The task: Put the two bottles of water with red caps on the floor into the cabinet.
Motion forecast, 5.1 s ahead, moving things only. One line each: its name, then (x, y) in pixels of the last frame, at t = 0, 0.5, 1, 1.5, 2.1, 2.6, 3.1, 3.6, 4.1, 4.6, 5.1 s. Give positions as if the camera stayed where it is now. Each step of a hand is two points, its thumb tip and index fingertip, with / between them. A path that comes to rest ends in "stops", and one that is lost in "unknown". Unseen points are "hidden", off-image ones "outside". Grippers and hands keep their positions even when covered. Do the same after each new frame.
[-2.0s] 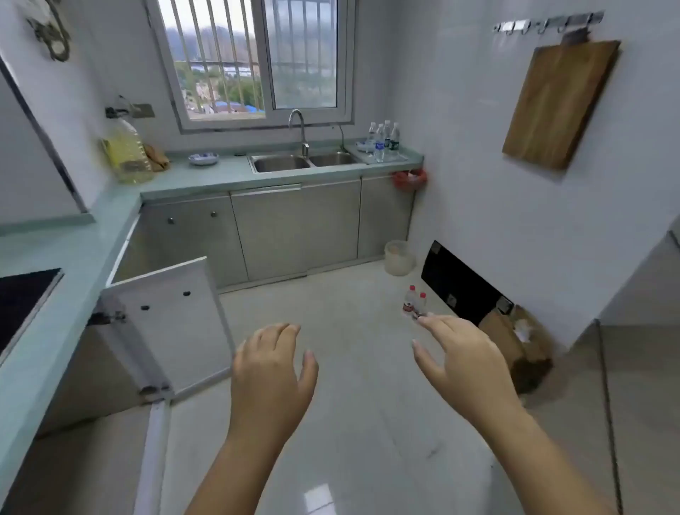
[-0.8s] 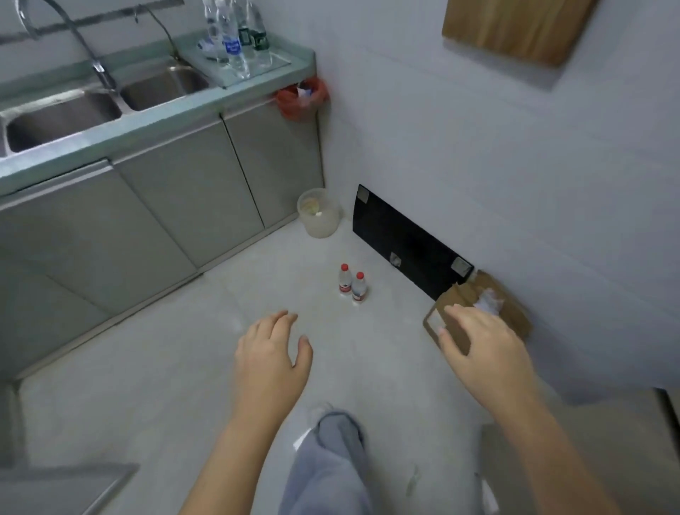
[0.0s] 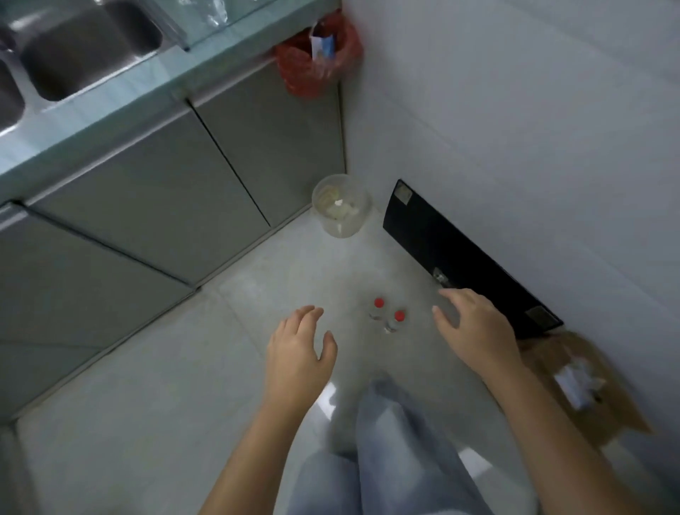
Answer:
red-capped water bottle with red label: (377, 308) (377, 308) (377, 308) (379, 309) (362, 298) (322, 266) (180, 361) outside outside hidden hidden
red-capped water bottle with blue picture label: (395, 321) (395, 321) (396, 321) (398, 321) (400, 305) (384, 269) (260, 317) outside outside outside outside
left hand: (326, 331)/(318, 310) (351, 294)/(347, 279) (377, 312)/(370, 295) (389, 313)/(379, 298) (375, 302)/(363, 286) (342, 270)/(318, 248) (207, 348)/(158, 347) outside unknown
right hand: (437, 308)/(443, 289) (395, 283)/(401, 275) (394, 313)/(398, 306) (393, 312)/(398, 310) (398, 293)/(403, 289) (376, 250)/(384, 242) (202, 316)/(200, 292) outside unknown

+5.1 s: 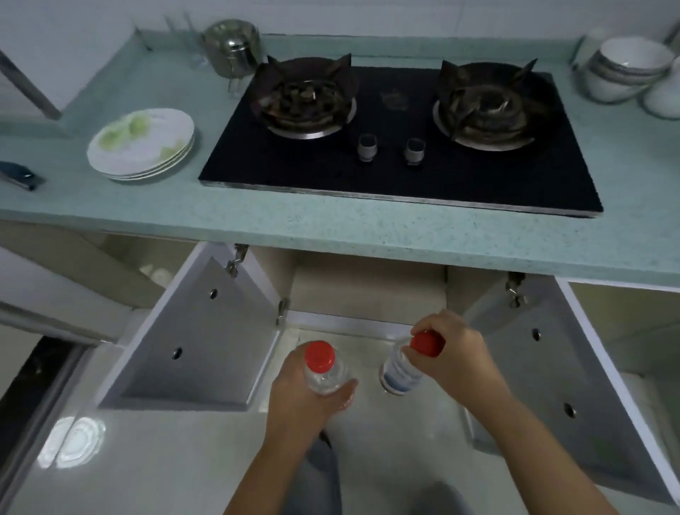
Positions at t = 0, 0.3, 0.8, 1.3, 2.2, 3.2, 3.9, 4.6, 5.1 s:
red-capped water bottle with red label: (326, 373) (345, 322) (384, 303) (408, 294) (428, 297) (452, 289) (450, 281) stops
red-capped water bottle with blue picture label: (407, 364) (392, 324) (415, 312) (430, 313) (433, 314) (437, 315) (445, 307) (447, 302) (449, 300)
left hand: (358, 384)/(325, 353) (365, 332)/(349, 313) (394, 308)/(387, 297) (418, 297)/(411, 286) (432, 303)/(436, 289) (454, 295)/(454, 280) (439, 309)/(445, 289) (445, 307)/(444, 280) (442, 304)/(445, 280)
right hand: (404, 350)/(411, 332) (399, 312)/(404, 305) (415, 304)/(420, 298) (433, 301)/(436, 294) (436, 307)/(440, 299) (441, 307)/(446, 298) (450, 296)/(457, 291) (449, 292)/(454, 285) (452, 289)/(459, 285)

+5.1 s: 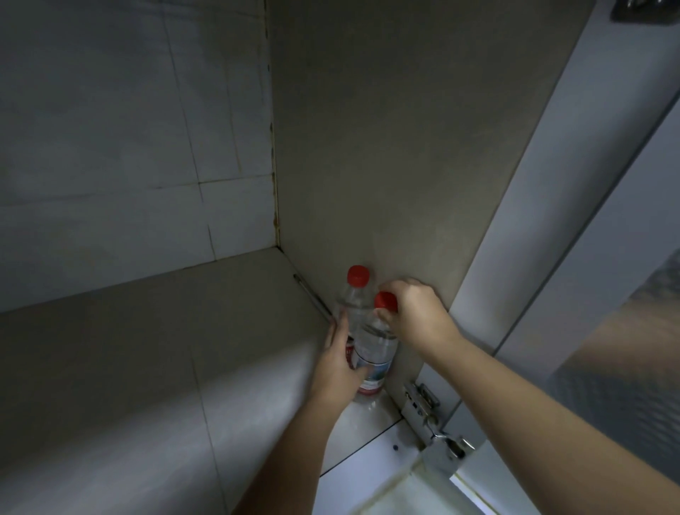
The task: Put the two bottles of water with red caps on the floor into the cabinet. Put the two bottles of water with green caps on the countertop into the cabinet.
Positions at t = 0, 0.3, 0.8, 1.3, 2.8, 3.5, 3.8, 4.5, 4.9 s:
left hand: (370, 364)/(344, 307) (373, 356)/(346, 310) (304, 360)/(296, 347) (223, 325)/(211, 319) unknown
right hand: (376, 307)/(383, 291) (386, 314)/(389, 294) (369, 319)/(369, 297) (329, 345)/(349, 326) unknown

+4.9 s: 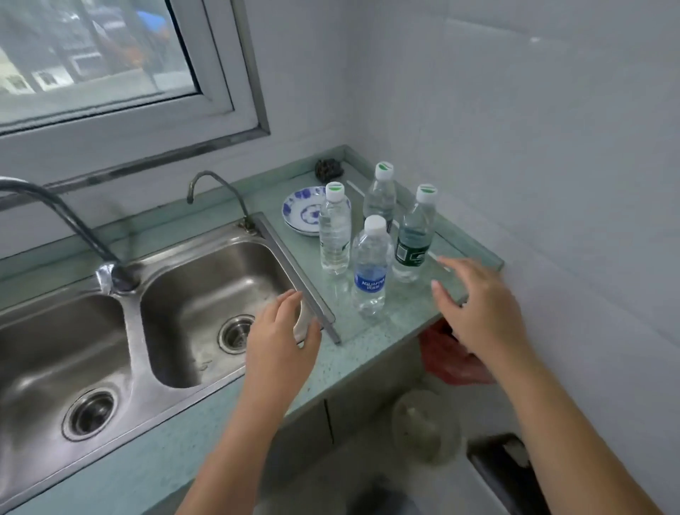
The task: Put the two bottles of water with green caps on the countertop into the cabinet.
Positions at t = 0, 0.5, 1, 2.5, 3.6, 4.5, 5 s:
clear water bottle with green-and-white cap: (335, 229) (335, 229) (337, 226) (237, 487) hidden hidden hidden
green-capped water bottle with green label: (414, 235) (414, 235) (416, 232) (318, 397) hidden hidden hidden
left hand: (312, 320)/(302, 295) (345, 221)/(321, 191) (354, 232)/(328, 202) (282, 465)/(215, 473) unknown
right hand: (434, 284)/(441, 259) (418, 197)/(425, 178) (412, 202)/(420, 181) (299, 402)/(283, 371) unknown

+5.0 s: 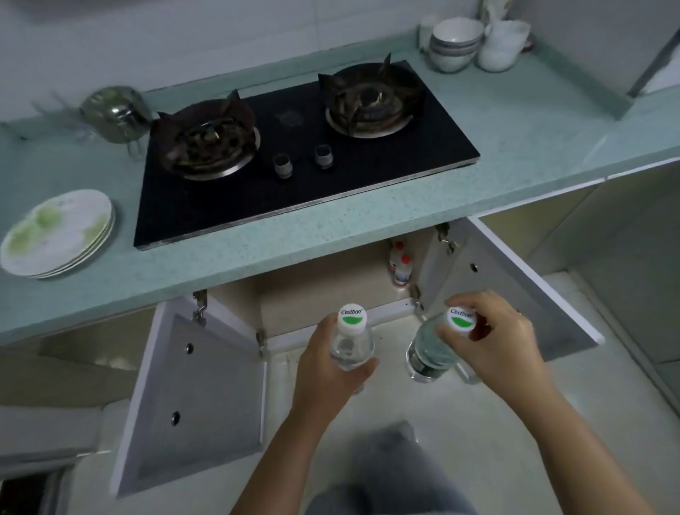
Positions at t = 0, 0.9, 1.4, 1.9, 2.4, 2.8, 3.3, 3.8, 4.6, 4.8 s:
clear water bottle with green-and-white cap: (352, 343) (373, 290) (376, 277) (374, 274) (379, 266) (378, 266) (381, 263) stops
green-capped water bottle with green label: (437, 346) (402, 296) (390, 290) (389, 290) (387, 284) (385, 283) (384, 283) (384, 279) (387, 275) (387, 275)
left hand: (381, 362)/(354, 320) (384, 299)/(374, 280) (386, 281)/(376, 270) (383, 276)/(373, 264) (388, 273)/(381, 259) (383, 270)/(381, 258) (388, 267)/(385, 255) (382, 277)/(377, 266) (391, 280)/(386, 266) (391, 280)/(385, 265)
right hand: (442, 330)/(446, 308) (402, 290)/(404, 281) (391, 281)/(391, 274) (389, 282)/(391, 274) (388, 276)/(389, 269) (386, 276)/(387, 269) (383, 274)/(384, 267) (385, 270)/(386, 262) (401, 272)/(398, 267) (401, 272)/(399, 268)

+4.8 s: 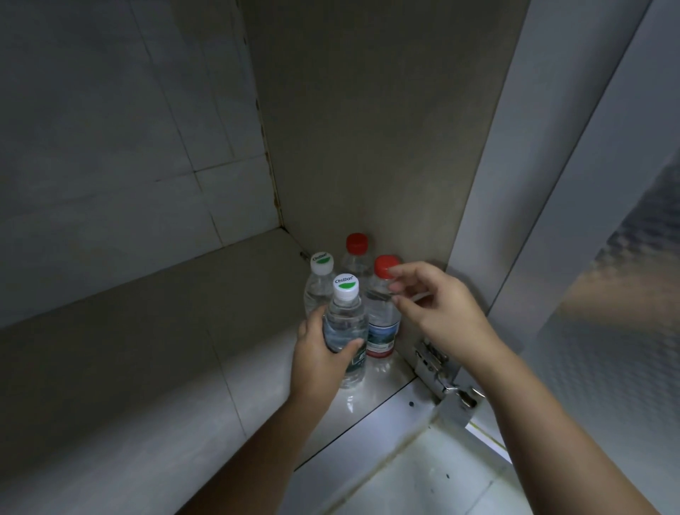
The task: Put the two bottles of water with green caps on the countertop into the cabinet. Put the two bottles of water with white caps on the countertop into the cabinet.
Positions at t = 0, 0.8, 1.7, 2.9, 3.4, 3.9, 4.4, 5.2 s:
left hand: (361, 340)/(335, 302) (317, 327)/(295, 306) unknown
right hand: (391, 297)/(386, 274) (389, 316)/(387, 294) unknown

